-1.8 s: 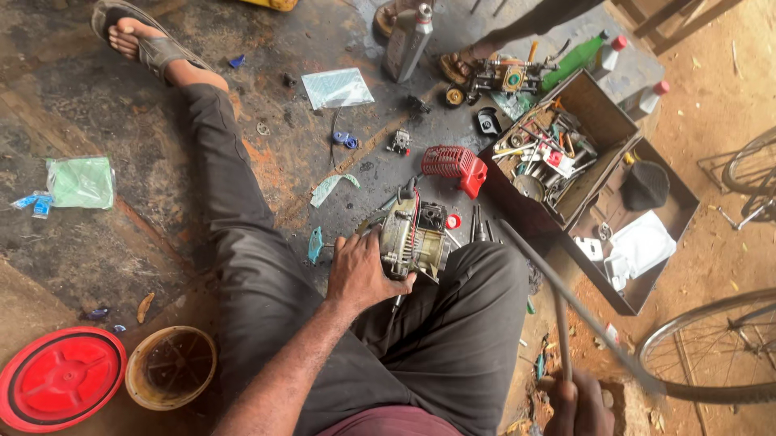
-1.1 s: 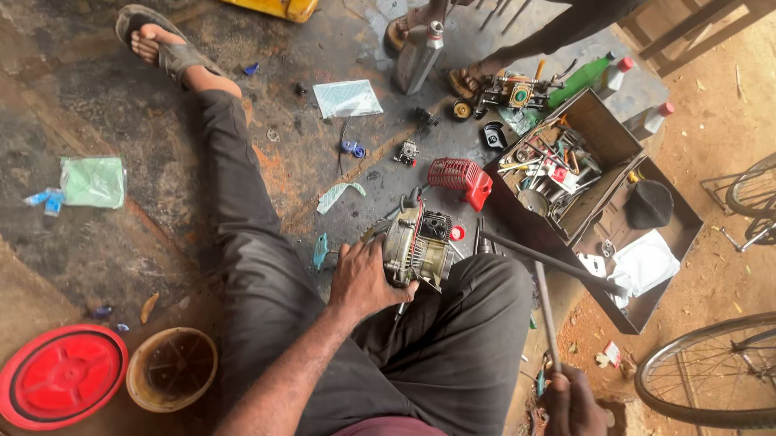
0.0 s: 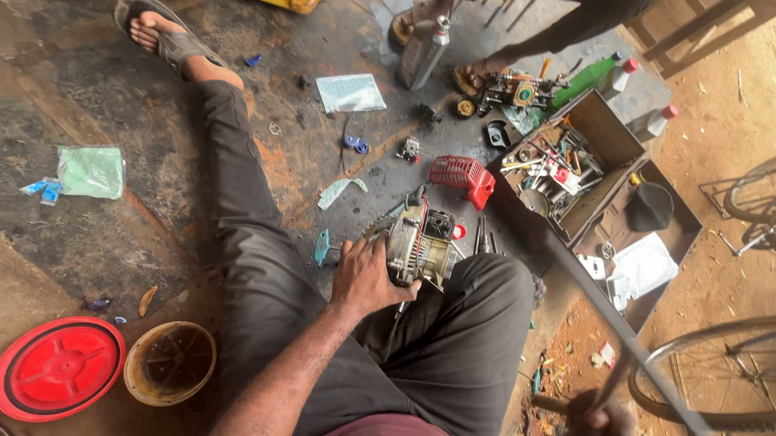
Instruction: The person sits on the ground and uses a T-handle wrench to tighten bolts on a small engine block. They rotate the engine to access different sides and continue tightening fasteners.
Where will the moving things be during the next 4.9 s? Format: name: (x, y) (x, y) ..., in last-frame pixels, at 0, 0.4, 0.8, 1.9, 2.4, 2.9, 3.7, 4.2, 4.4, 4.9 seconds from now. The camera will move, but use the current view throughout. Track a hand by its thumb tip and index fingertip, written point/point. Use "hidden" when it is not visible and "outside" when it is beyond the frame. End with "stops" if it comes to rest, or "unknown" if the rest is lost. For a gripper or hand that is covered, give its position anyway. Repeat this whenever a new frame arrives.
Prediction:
steel T-handle wrench: (621, 339) (493, 274) (503, 268) (527, 268) (579, 339) (552, 250) (444, 242) stops
left hand: (421, 288)/(383, 235) (421, 287)/(382, 234) (420, 287)/(382, 235) (420, 288)/(384, 232) (422, 288)/(383, 233) (421, 291)/(382, 233) (386, 281)/(355, 246) (410, 259)/(379, 242) (408, 260)/(379, 243) (388, 261)/(379, 249)
right hand: (571, 373)/(558, 371) (536, 376)/(533, 370) (550, 376)/(546, 369) (546, 376)/(541, 375) (554, 373)/(545, 372) (562, 327)/(558, 331) (469, 279)/(475, 262) (438, 282)/(444, 258) (441, 281)/(447, 256) (428, 282)/(445, 242)

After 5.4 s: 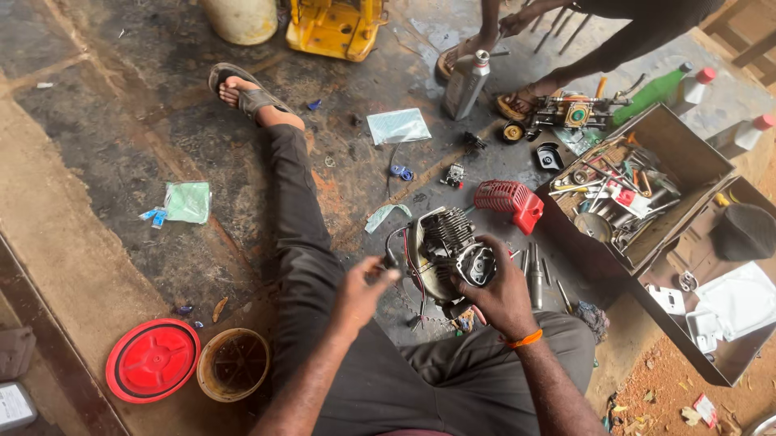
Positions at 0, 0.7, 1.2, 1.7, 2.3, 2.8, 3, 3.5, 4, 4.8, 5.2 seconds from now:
small engine block: (449, 254) (467, 238) (446, 274) (445, 280) (441, 266) stops
teal-handled hex key: hidden (335, 318) (349, 327) (357, 332) (358, 321) (369, 248) (373, 251) (374, 240) stops
flat square gasket plate: (666, 299) (666, 299) (666, 299) (666, 299) (666, 299) (666, 299) (666, 299) (666, 299) (666, 299) (681, 286) (457, 331)
left hand: (395, 272)/(390, 266) (324, 259)/(333, 262) (349, 269)/(353, 272) (361, 280)/(363, 282) (356, 282)/(367, 279) (359, 214)/(367, 216) (365, 213)/(374, 212) (332, 229)/(313, 217) (301, 344)/(257, 339) (333, 321)/(271, 311) (450, 329)/(453, 330)
right hand: (456, 285)/(480, 241) (465, 271)/(470, 237) (435, 314)/(443, 294) (438, 324)/(438, 300) (436, 322)/(460, 291) (518, 339)/(561, 316) (545, 361)/(591, 363) (610, 336)/(626, 323) (632, 294)/(680, 294) (673, 279)/(689, 287) (456, 349)/(459, 334)

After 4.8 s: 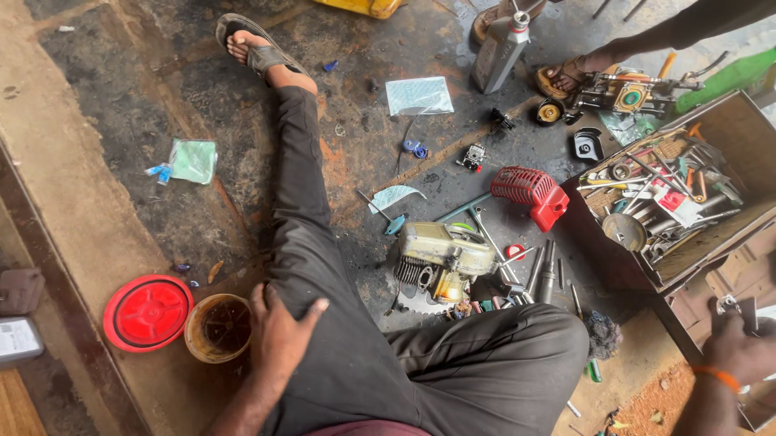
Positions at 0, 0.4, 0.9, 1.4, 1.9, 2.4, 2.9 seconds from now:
flat square gasket plate: (732, 314) (455, 331) (433, 296) (433, 282) stops
left hand: (328, 300)/(268, 282) (446, 329)/(451, 329) (421, 284)/(431, 280) (416, 275)/(404, 276) (419, 275)/(402, 280) (323, 259)/(289, 233) (330, 268)/(271, 239)
right hand: (723, 304)/(743, 316) (450, 351)/(454, 337) (457, 309)/(459, 300) (447, 296)/(459, 284) (442, 298)/(461, 282) (530, 337)/(562, 325) (594, 209)/(572, 202)

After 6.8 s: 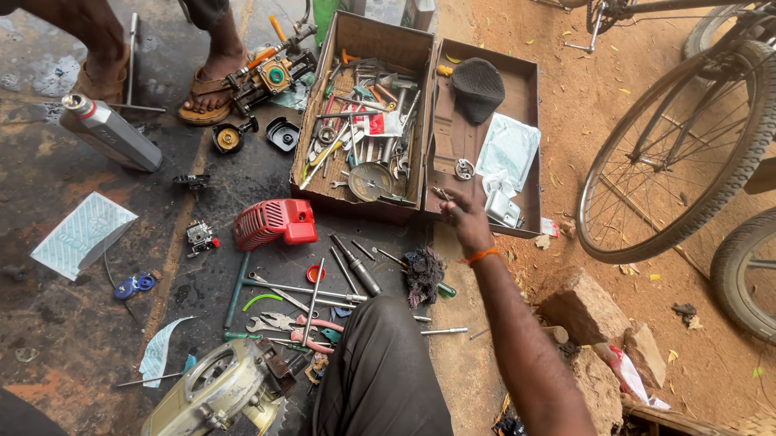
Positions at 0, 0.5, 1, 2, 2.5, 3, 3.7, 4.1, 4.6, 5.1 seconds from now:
silver metal muffler: (503, 208) (503, 208) (497, 198) outside outside outside outside outside outside outside
long steel bolt: hidden (417, 292) hidden hidden outside outside outside outside hidden hidden
right hand: (444, 204)/(440, 191) (422, 291)/(415, 280) (472, 222)/(503, 196) outside outside outside outside outside outside outside/(218, 435)

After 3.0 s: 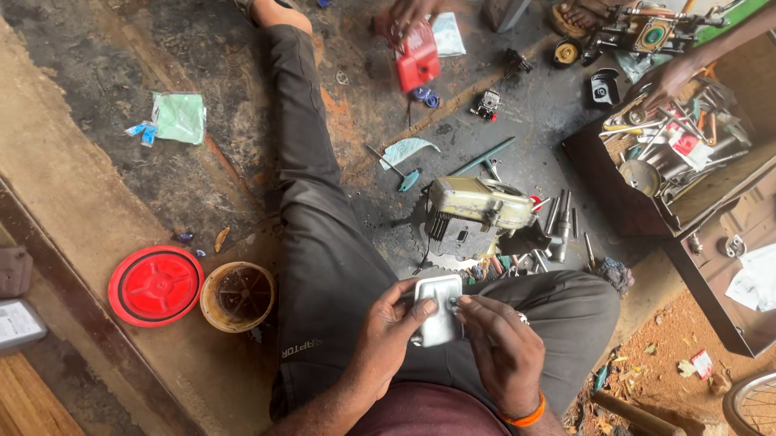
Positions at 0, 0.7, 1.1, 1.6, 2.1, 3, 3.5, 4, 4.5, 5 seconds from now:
silver metal muffler: (439, 309) (481, 338) (475, 286) (470, 256) (471, 251) (465, 236) (465, 237) (460, 230) stops
long steel bolt: (453, 303) (489, 311) (483, 264) hidden hidden hidden hidden hidden hidden hidden
left hand: (432, 303)/(429, 284) (464, 362)/(471, 325) (463, 304)/(456, 273) (455, 274)/(445, 255) (452, 273)/(439, 254) (452, 260)/(437, 255) (449, 255)/(434, 250) (450, 247)/(436, 242) stops
right hand: (465, 316)/(466, 298) (491, 358)/(501, 316) (488, 304)/(492, 272) (477, 271)/(479, 241) (470, 265)/(479, 234) (468, 244)/(480, 243) (472, 253)/(478, 245) (470, 242)/(484, 242) (465, 238)/(483, 239) (469, 243)/(482, 237)

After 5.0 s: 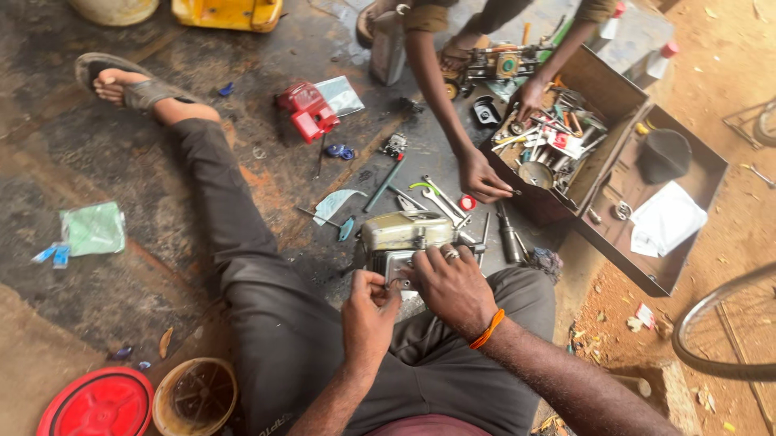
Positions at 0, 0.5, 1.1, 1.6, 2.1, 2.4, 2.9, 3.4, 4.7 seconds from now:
long steel bolt: hidden hidden (485, 159) (493, 185) (421, 291) (414, 287) (402, 284) hidden hidden
left hand: (399, 285)/(384, 285) (396, 287)/(383, 285) (397, 288)/(386, 282) (371, 298)/(363, 294) (398, 302)/(377, 282) (401, 292)/(383, 276) (400, 290)/(388, 279) (394, 292)/(384, 283) (397, 297)/(383, 284)
right hand: (415, 276)/(424, 266) (406, 272)/(424, 268) (491, 161)/(502, 146) (517, 186)/(510, 182) (437, 298)/(437, 286) (427, 294)/(426, 283) (410, 290)/(426, 289) stops

